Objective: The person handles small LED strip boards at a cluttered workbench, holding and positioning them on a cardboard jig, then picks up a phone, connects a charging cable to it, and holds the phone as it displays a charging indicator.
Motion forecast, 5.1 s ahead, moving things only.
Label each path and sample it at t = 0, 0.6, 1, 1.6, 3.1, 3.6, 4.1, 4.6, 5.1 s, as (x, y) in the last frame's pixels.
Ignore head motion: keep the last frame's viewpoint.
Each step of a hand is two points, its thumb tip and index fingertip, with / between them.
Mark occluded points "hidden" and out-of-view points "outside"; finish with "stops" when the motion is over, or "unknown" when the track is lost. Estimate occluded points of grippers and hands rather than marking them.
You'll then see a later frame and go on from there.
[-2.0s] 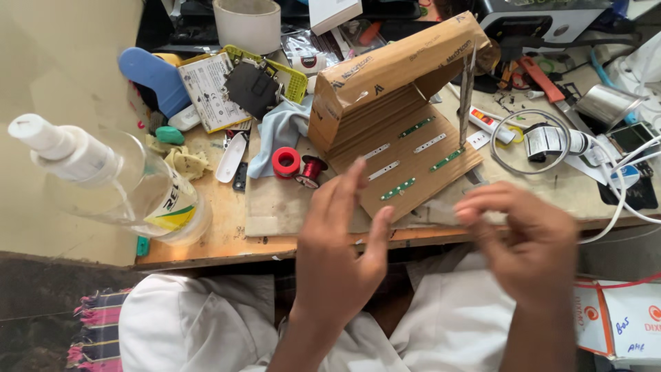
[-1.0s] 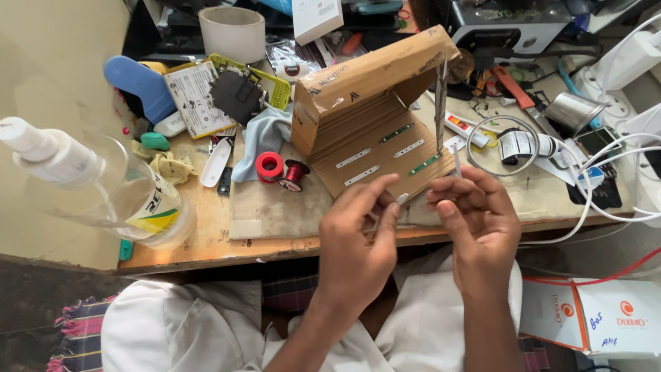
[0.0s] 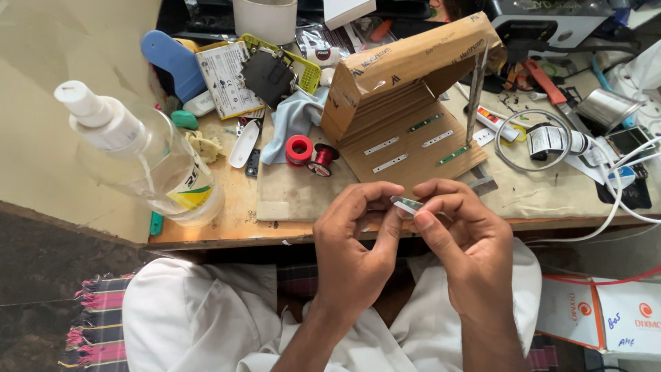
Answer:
green LED strip board: (408, 204) (407, 211) (409, 218) (412, 221) (409, 224) (403, 228) (406, 230) (410, 237) (410, 240)
thin white adhesive strip: (405, 209) (404, 213) (406, 220) (408, 223) (407, 225) (409, 229) (411, 234) (410, 236) (407, 240)
left hand: (401, 207)/(398, 191) (403, 220)/(400, 202) (408, 227)/(404, 210) (408, 229)/(408, 213) (394, 228)/(396, 219) (398, 226)/(400, 218) (402, 226)/(399, 212) (393, 228)/(404, 212) (407, 243)/(410, 231)
right hand: (423, 218)/(422, 215) (420, 223)/(419, 222) (420, 227)/(422, 226) (419, 230)/(423, 226) (425, 226)/(418, 218) (415, 233)/(412, 226) (427, 239)/(415, 225) (428, 242)/(426, 217) (438, 244)/(441, 210)

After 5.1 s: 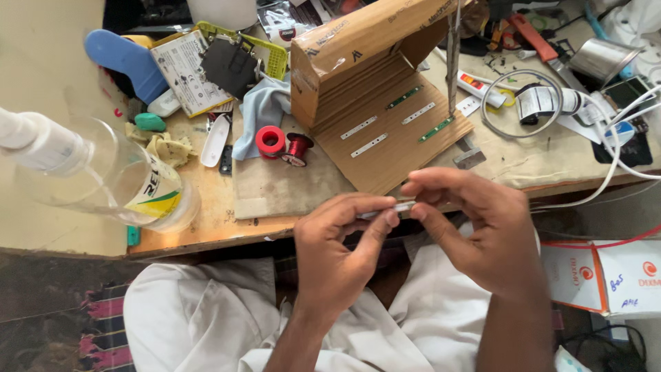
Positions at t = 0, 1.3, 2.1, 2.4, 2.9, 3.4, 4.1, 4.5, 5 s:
green LED strip board: (390, 210) (425, 216) (425, 220) (429, 216) (415, 219) (399, 227) (407, 230) stops
thin white adhesive strip: (388, 211) hidden (427, 220) (431, 215) (406, 222) (395, 227) (407, 230) stops
left hand: (388, 214)/(390, 201) (417, 235)/(411, 220) (415, 229)/(410, 218) (416, 227)/(412, 215) (419, 223)/(410, 211) (400, 230)/(395, 218) (405, 237)/(401, 222) (395, 232)/(399, 219) (379, 232)/(401, 215)
right hand: (419, 212)/(419, 178) (422, 220)/(440, 215) (433, 229)/(445, 197) (440, 220)/(435, 211) (436, 219)/(430, 209) (428, 228)/(421, 219) (429, 232)/(422, 223) (431, 231)/(422, 224) (434, 229)/(425, 221)

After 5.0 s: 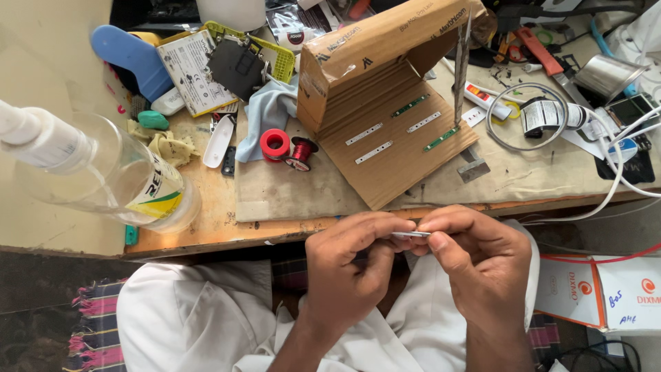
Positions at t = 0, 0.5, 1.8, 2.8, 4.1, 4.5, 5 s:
green LED strip board: (410, 235) (410, 237) (394, 222) (418, 228) (417, 231) (422, 237) (426, 237)
thin white adhesive strip: (409, 235) (405, 239) (394, 222) hidden hidden hidden hidden
left hand: (383, 237)/(405, 220) (396, 256)/(404, 230) (367, 215)/(387, 215) (409, 249)/(407, 228) (407, 248)/(405, 229) (410, 251)/(407, 235) (418, 255)/(415, 235)
right hand: (438, 236)/(429, 228) (441, 231)/(435, 223) (424, 226)/(421, 213) (416, 235)/(431, 225) (417, 236)/(432, 228) (418, 240)/(436, 235) (423, 241)/(441, 234)

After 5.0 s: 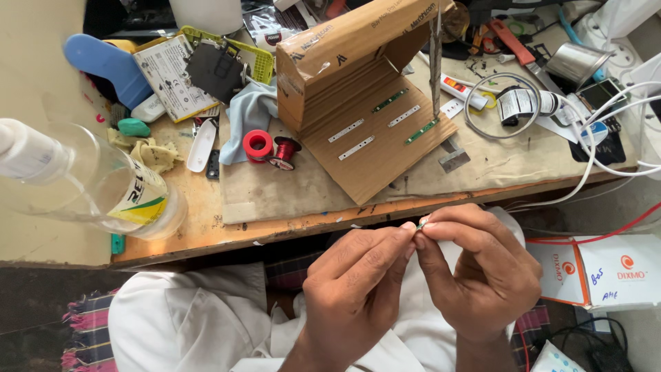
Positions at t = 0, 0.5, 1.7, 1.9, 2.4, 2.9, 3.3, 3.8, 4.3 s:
green LED strip board: (419, 227) (426, 228) (422, 224) (419, 225) (420, 225) (415, 223) (416, 223) (419, 215) (422, 213)
right hand: (417, 232)/(434, 223) (421, 231)/(440, 225) (420, 225)/(438, 220) (418, 227)/(435, 223) (417, 226)/(434, 222) (413, 226)/(430, 220) (413, 225)/(431, 221) (420, 220)/(434, 213) (420, 218)/(434, 209)

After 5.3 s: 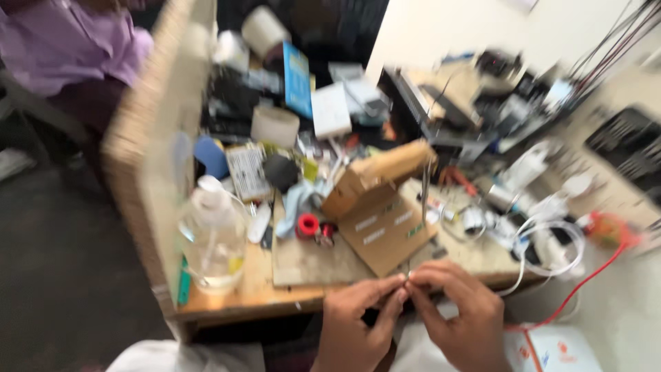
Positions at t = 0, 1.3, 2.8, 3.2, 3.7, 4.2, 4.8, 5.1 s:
red and white shop card: hidden outside (371, 343) (377, 330) (380, 316) (379, 316) (373, 317) (377, 310)
left hand: (402, 296)/(401, 279) (262, 370)/(270, 346) (359, 339)/(339, 288) (356, 336)/(338, 290) (356, 319)/(341, 288) (360, 318)/(342, 280) (355, 317)/(335, 292) (359, 315)/(342, 280)
right hand: (413, 285)/(421, 277) (415, 277)/(418, 270) (384, 323)/(371, 328) (392, 321)/(378, 328) (389, 313)/(379, 323) (383, 316)/(374, 321) (377, 319)/(370, 326) (380, 313)/(374, 319)

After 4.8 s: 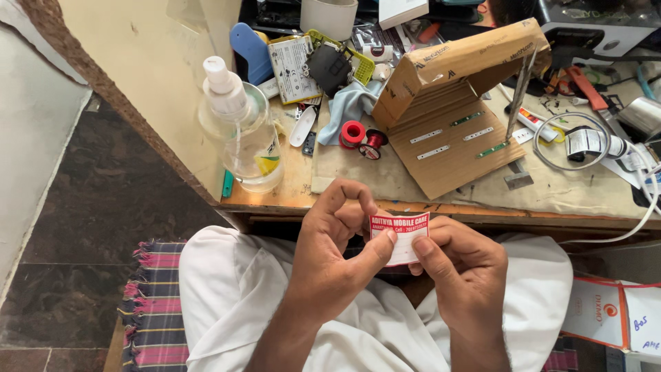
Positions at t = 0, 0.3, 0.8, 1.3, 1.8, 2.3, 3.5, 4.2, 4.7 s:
left hand: (393, 235)/(374, 207) (398, 234)/(384, 196) (397, 232)/(383, 192) (397, 230)/(378, 191) (395, 230)/(374, 190) (398, 233)/(378, 190) (113, 41)/(87, 13) (105, 44)/(83, 24) unknown
right hand: (421, 242)/(413, 248) (427, 237)/(419, 242) (423, 236)/(414, 241) (422, 236)/(411, 243) (422, 237)/(412, 243) (423, 236)/(412, 242) (467, 222)/(453, 221) stops

